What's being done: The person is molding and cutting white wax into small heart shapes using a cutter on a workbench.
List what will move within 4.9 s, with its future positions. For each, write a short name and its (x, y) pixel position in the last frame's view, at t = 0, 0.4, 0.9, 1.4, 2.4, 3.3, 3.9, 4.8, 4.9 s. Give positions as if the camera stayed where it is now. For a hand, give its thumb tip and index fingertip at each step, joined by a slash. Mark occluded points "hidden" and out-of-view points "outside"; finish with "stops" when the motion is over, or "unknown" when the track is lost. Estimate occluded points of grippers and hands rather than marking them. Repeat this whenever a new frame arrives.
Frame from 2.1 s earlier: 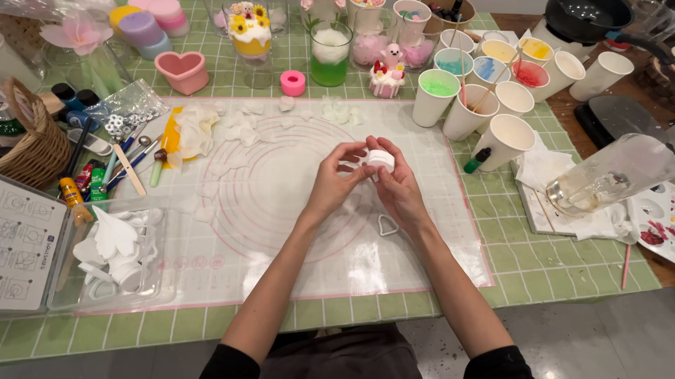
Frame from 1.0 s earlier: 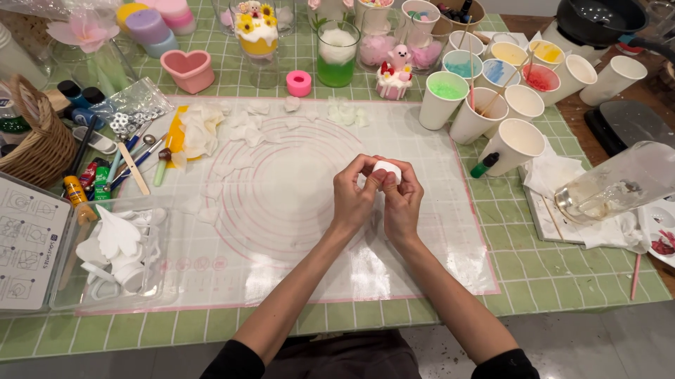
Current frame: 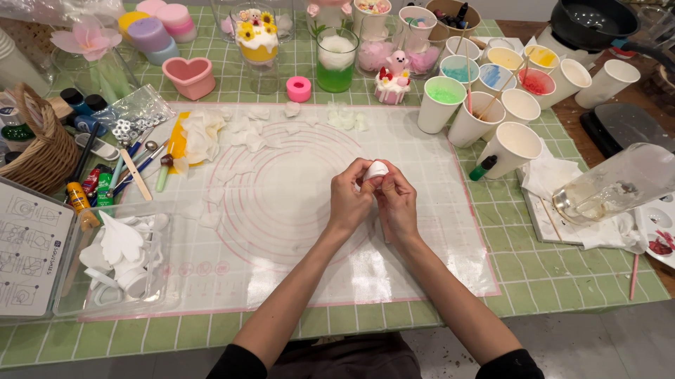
white petal mold, convex half: (376, 168) (378, 169) (376, 170) (375, 166) (354, 177) (342, 176) stops
white petal mold, concave half: (380, 174) (381, 174) (382, 174) (385, 169) (381, 176) (389, 193) (389, 195) (394, 193) (395, 193)
left hand: (379, 174)/(378, 170) (381, 177)/(378, 172) (365, 162)/(382, 171) (383, 181)/(379, 158) (372, 172)/(369, 167) (365, 168)/(362, 171) stops
right hand: (389, 173)/(378, 160) (390, 172)/(378, 160) (384, 176)/(377, 155) (391, 173)/(383, 156) (395, 171)/(380, 162) (369, 182)/(364, 178) (369, 182)/(370, 176) stops

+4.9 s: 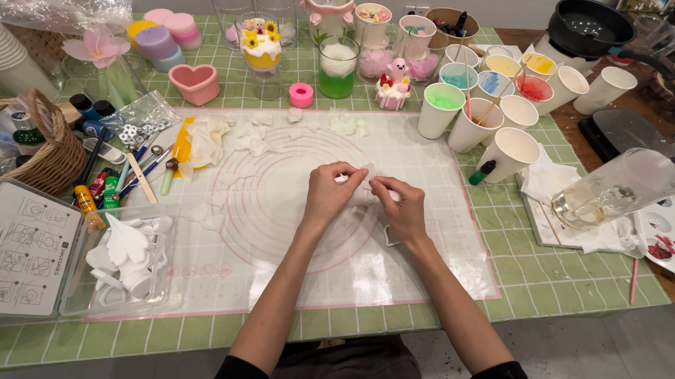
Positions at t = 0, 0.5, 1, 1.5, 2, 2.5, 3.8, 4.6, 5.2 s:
white heart-shaped outline cutter: (391, 236) (391, 236) (391, 236) (391, 236) (391, 236) (386, 229) (346, 193) (346, 194) (352, 195)
white petal mold, convex half: (342, 179) (346, 181) (347, 181) (327, 170) hidden hidden (389, 262) stops
white petal mold, concave half: (394, 196) (394, 195) (396, 195) (400, 192) (400, 187) (412, 181) (379, 197) hidden hidden
thin white wax petal: (370, 173) (373, 171) (373, 172) (356, 168) hidden hidden hidden hidden hidden
left hand: (364, 171)/(358, 176) (368, 173)/(365, 175) (367, 175)/(365, 176) (345, 163)/(344, 163) (301, 139)/(289, 135) (399, 274)/(403, 254) (340, 189)/(341, 177) (344, 206)/(342, 191) (348, 202)/(346, 197)
right hand: (373, 184)/(372, 177) (375, 180)/(367, 182) (377, 178)/(369, 183) (383, 175)/(373, 183) (406, 162)/(392, 169) (421, 157)/(406, 160) (358, 195)/(355, 184) (350, 203)/(358, 195) (348, 204)/(358, 194)

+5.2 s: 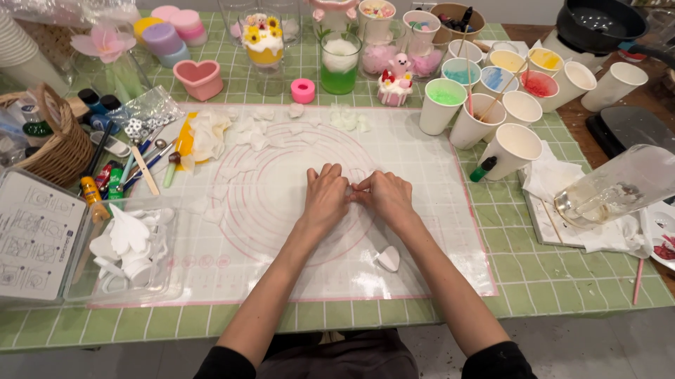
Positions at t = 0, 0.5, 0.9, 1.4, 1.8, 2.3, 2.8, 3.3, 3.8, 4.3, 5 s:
white heart-shaped outline cutter: (351, 192) (348, 193) (349, 190) (345, 188) (342, 186) (334, 176) (323, 172) (323, 173) (324, 173) (324, 174) (330, 175)
white petal mold, concave half: hidden hidden hidden hidden hidden (384, 188) (365, 195) (364, 193) (371, 194) (371, 195) (372, 179)
thin white wax petal: hidden hidden hidden hidden hidden (353, 189) (343, 188) (338, 188) (340, 190) (341, 189) (348, 186)
left hand: (348, 199)/(346, 194) (347, 201)/(342, 198) (348, 203)/(341, 195) (345, 201)/(340, 186) (343, 199)/(339, 185) (342, 181)/(347, 175) (341, 171)/(344, 171) (324, 156)/(327, 172) (324, 155)/(327, 171) (325, 156)/(329, 170) (330, 161)/(334, 171)
right hand: (348, 200)/(358, 191) (345, 204)/(356, 193) (356, 196)/(355, 188) (352, 211)/(368, 194) (351, 211)/(367, 195) (360, 186)/(361, 192) (341, 197)/(345, 191) (342, 191)/(342, 188) (345, 192)/(342, 189) (346, 196)/(342, 190) (350, 187)/(350, 187)

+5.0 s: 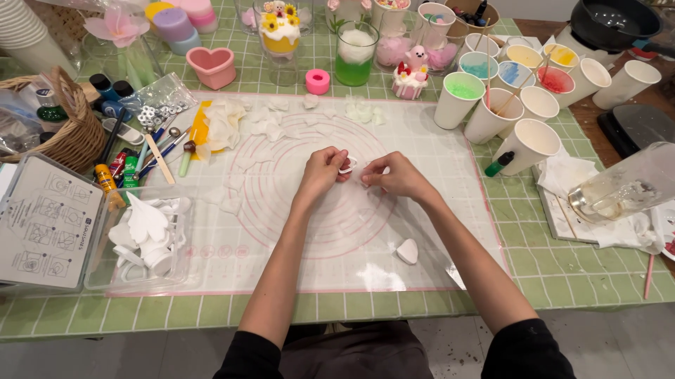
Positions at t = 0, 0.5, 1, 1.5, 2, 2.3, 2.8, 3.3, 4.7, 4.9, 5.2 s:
white heart-shaped outline cutter: (347, 165) (378, 189) (387, 227) stops
white petal mold, convex half: (407, 251) (407, 251) (407, 251) (407, 251) (407, 251) (407, 251) (407, 251) (405, 226) (390, 176) (385, 168) (385, 173)
white petal mold, concave half: (386, 171) (416, 174) (397, 186) (391, 175) (383, 171) (384, 173) (390, 174) (403, 167) (395, 169) (393, 169) (392, 176)
thin white wax petal: (362, 177) (396, 157) (382, 169) (386, 171) (382, 169) (382, 169) (389, 171) (403, 166) hidden hidden hidden
left hand: (344, 151)/(348, 162) (383, 205)/(380, 190) (375, 167)/(372, 168) (386, 171)/(381, 172) (378, 169)/(373, 171) (379, 169)/(367, 160) (379, 171)/(371, 167) (402, 254)/(415, 232) (387, 197)/(401, 158) (382, 186)/(388, 144) (374, 189)/(394, 148)
right hand: (364, 178)/(364, 179) (406, 155)/(397, 156) (398, 161)/(382, 164) (407, 158)/(390, 156) (388, 172)/(381, 156) (387, 173)/(379, 158) (391, 177)/(387, 162) (419, 161)/(405, 155) (400, 170)/(387, 158) (400, 168)/(386, 155) (410, 159)/(382, 158)

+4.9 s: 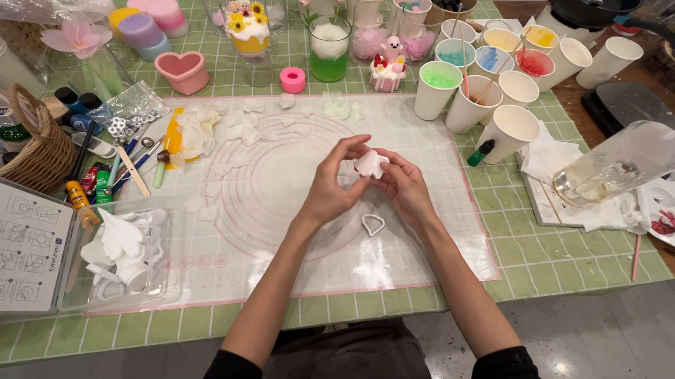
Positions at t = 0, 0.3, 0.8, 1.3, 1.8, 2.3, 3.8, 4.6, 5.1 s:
white petal mold, concave half: (379, 163) (378, 171) (378, 166) (369, 172) (374, 171) (373, 168) (373, 177) (369, 163) (374, 174)
left hand: (367, 182)/(370, 139) (360, 186)/(377, 143) (376, 181)/(371, 148) (379, 175)/(364, 159) (367, 162)/(356, 145) (374, 173)/(369, 158) (367, 177)/(371, 164) (374, 168)/(370, 151) (378, 177)/(373, 168)
right hand: (385, 163)/(372, 150) (394, 153)/(367, 153) (401, 149)/(369, 150) (391, 154)/(362, 154) (383, 161)/(370, 146) (373, 174)/(372, 155) (373, 178)/(373, 170) (375, 176)/(373, 152) (384, 169)/(370, 161)

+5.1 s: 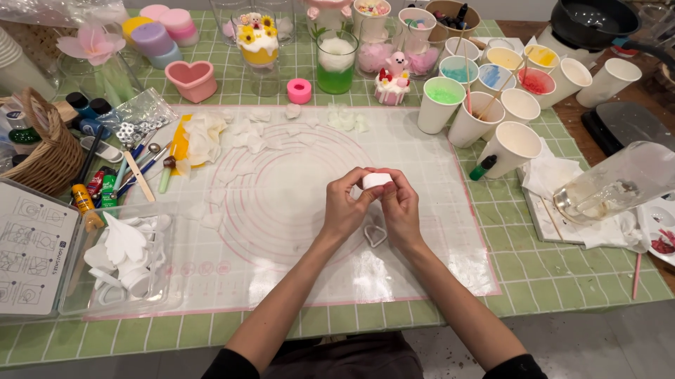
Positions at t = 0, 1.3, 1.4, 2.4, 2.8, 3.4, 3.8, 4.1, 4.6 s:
white petal mold, convex half: (376, 180) (339, 168) (340, 168) (342, 177) (340, 178) (335, 177) (330, 172) hidden hidden
white petal mold, concave half: (378, 185) (376, 177) (376, 178) (400, 192) (391, 196) (390, 198) (391, 196) (391, 190) (395, 191)
thin white wax petal: hidden (376, 175) (376, 176) (374, 173) (368, 176) (367, 175) (358, 172) hidden hidden
left hand: (382, 187)/(377, 179) (341, 161)/(353, 153) (346, 162)/(358, 157) (363, 170)/(364, 165) (360, 175)/(358, 176) (359, 172)/(356, 182) (350, 165)/(346, 171) (221, 165)/(208, 163) (199, 172)/(183, 173)
right hand: (388, 180)/(374, 172) (386, 178)/(378, 163) (386, 179)/(377, 164) (379, 180)/(374, 178) (370, 185)/(372, 175) (370, 184)/(374, 182) (368, 188)/(374, 177) (372, 183)/(372, 178) (375, 181)/(375, 177)

